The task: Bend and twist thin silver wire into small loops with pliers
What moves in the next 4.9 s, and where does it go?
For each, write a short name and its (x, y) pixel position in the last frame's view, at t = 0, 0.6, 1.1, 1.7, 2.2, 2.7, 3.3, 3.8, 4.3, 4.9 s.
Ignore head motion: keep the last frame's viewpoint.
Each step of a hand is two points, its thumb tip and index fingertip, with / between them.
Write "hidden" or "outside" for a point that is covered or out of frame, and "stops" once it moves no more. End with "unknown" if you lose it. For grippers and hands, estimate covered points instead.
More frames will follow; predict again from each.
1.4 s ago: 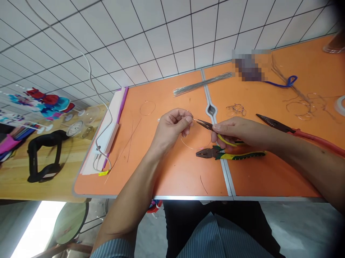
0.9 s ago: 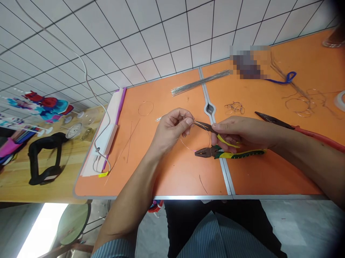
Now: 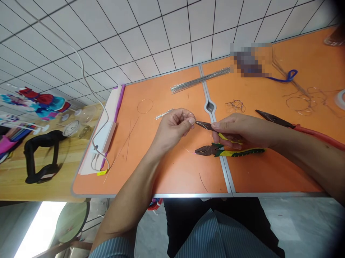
small yellow-handled needle-nose pliers: (218, 131) (214, 129) (218, 131) (218, 129) (217, 128) (221, 120) (220, 121) stops
thin curved silver wire: (195, 133) (194, 134) (195, 135) (197, 136) (197, 135) (196, 129) (197, 127) (196, 125) (199, 123) (198, 124)
left hand: (202, 118)/(192, 123) (202, 119)/(193, 123) (200, 116)/(192, 121) (205, 120)/(194, 123) (203, 118)/(194, 123) (198, 114)/(192, 115) (199, 117)/(193, 113) (196, 113)/(191, 117) (196, 118)/(196, 119) (197, 119)/(196, 121)
right hand: (209, 126)/(219, 146) (207, 130)/(220, 143) (207, 130)/(220, 143) (207, 129)/(225, 143) (209, 131)/(228, 139) (215, 124)/(224, 133) (215, 122)/(224, 124) (214, 121)/(220, 122) (215, 120)/(219, 119) (213, 120)/(216, 121)

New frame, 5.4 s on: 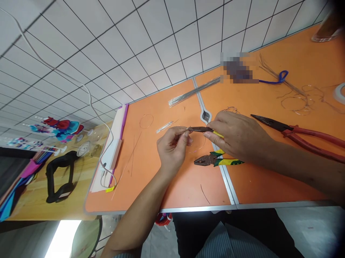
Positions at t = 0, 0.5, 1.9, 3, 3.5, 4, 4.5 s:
small yellow-handled needle-nose pliers: (212, 131) (212, 130) (208, 130) (199, 145) stops
thin curved silver wire: (191, 137) (190, 137) (184, 138) (185, 132) stops
left hand: (191, 131)/(189, 133) (188, 127)/(184, 130) (183, 121)/(179, 127) (183, 122)/(181, 123) stops
right hand: (207, 130)/(212, 134) (206, 131)/(210, 131) (201, 132)/(207, 141) (196, 130)/(193, 148) stops

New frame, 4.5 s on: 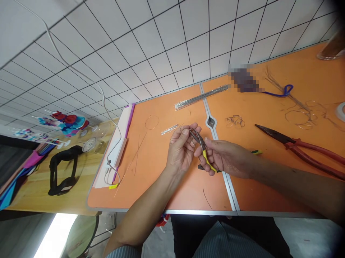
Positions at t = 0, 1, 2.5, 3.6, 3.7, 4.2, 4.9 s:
small yellow-handled needle-nose pliers: (205, 152) (204, 153) (213, 146) (217, 143) (218, 143) (219, 146) (220, 136)
thin curved silver wire: (190, 138) (190, 138) (193, 149) (196, 151) (197, 152) (196, 156) (193, 149)
left hand: (190, 128)/(187, 129) (191, 129)/(188, 130) (195, 131)/(190, 130) (199, 134)/(194, 140) (200, 135)/(194, 141) (205, 140)/(194, 144) (198, 130)/(193, 136)
right hand: (203, 137)/(197, 155) (203, 138)/(198, 155) (205, 141)/(210, 155) (211, 142)/(221, 155) (211, 143)/(223, 155) (214, 147)/(227, 153) (217, 138)/(222, 144)

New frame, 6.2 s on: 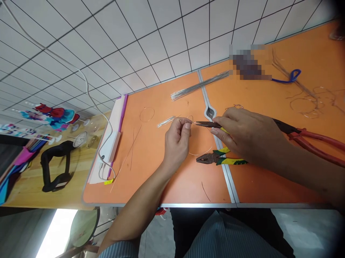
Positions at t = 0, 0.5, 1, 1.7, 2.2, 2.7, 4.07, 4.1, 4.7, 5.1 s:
small yellow-handled needle-nose pliers: (218, 126) (215, 128) (213, 130) (213, 131) (221, 123) (218, 128) (215, 130) (215, 130) (224, 121) (256, 97)
thin curved silver wire: (196, 136) (194, 133) (194, 134) (194, 135) (195, 137) (196, 138) (195, 139) (194, 139) (190, 130) (191, 131)
right hand: (215, 127)/(218, 128) (211, 128)/(219, 129) (208, 130)/(215, 132) (209, 129)/(218, 135) (217, 125)/(218, 128) (218, 129)/(221, 132) (213, 130)/(222, 139) (213, 130)/(221, 139) (221, 118)/(224, 123) (247, 98)/(255, 100)

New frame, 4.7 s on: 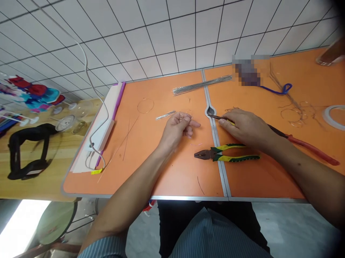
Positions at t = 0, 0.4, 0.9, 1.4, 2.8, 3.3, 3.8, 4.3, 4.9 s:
small yellow-handled needle-nose pliers: (225, 120) (255, 101) (256, 107) stops
thin curved silver wire: (192, 125) (193, 126) (202, 137) (202, 137) (198, 134) (199, 135) (199, 136) (199, 135) (197, 132)
left hand: (195, 114)/(189, 119) (195, 113)/(191, 119) (208, 127)/(201, 122) (208, 128)/(205, 133) (198, 114)/(197, 118) (197, 119)/(197, 118) (199, 121)/(197, 120) (198, 120)/(195, 118) (202, 120)/(197, 122)
right hand: (222, 118)/(223, 123) (246, 103)/(252, 105) (197, 118)/(202, 122) (196, 120)/(205, 124) (194, 123)/(201, 126) (198, 124)/(201, 127) (195, 125)/(200, 125) (195, 124)/(200, 125) (198, 123)/(202, 123)

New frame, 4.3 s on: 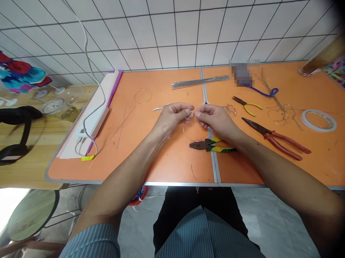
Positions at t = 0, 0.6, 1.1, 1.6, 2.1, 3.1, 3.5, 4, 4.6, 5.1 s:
thin curved silver wire: (195, 126) (194, 123) (197, 120) (190, 122) (165, 101) (190, 107) stops
left hand: (196, 111)/(193, 110) (200, 111)/(195, 114) (199, 110)/(191, 115) (193, 108)/(188, 112) (160, 87)/(160, 91) (181, 98)/(184, 97) (178, 92)/(180, 96) (178, 94)/(181, 97) (180, 98)/(180, 96) (179, 98)/(181, 97)
right hand: (193, 115)/(197, 117) (195, 114)/(199, 116) (195, 113)/(201, 114) (196, 112)/(200, 112) (220, 98)/(219, 96) (188, 124)/(194, 125) (190, 123)/(195, 125) (190, 123)/(195, 125) (191, 120)/(197, 122) (193, 118)/(199, 121)

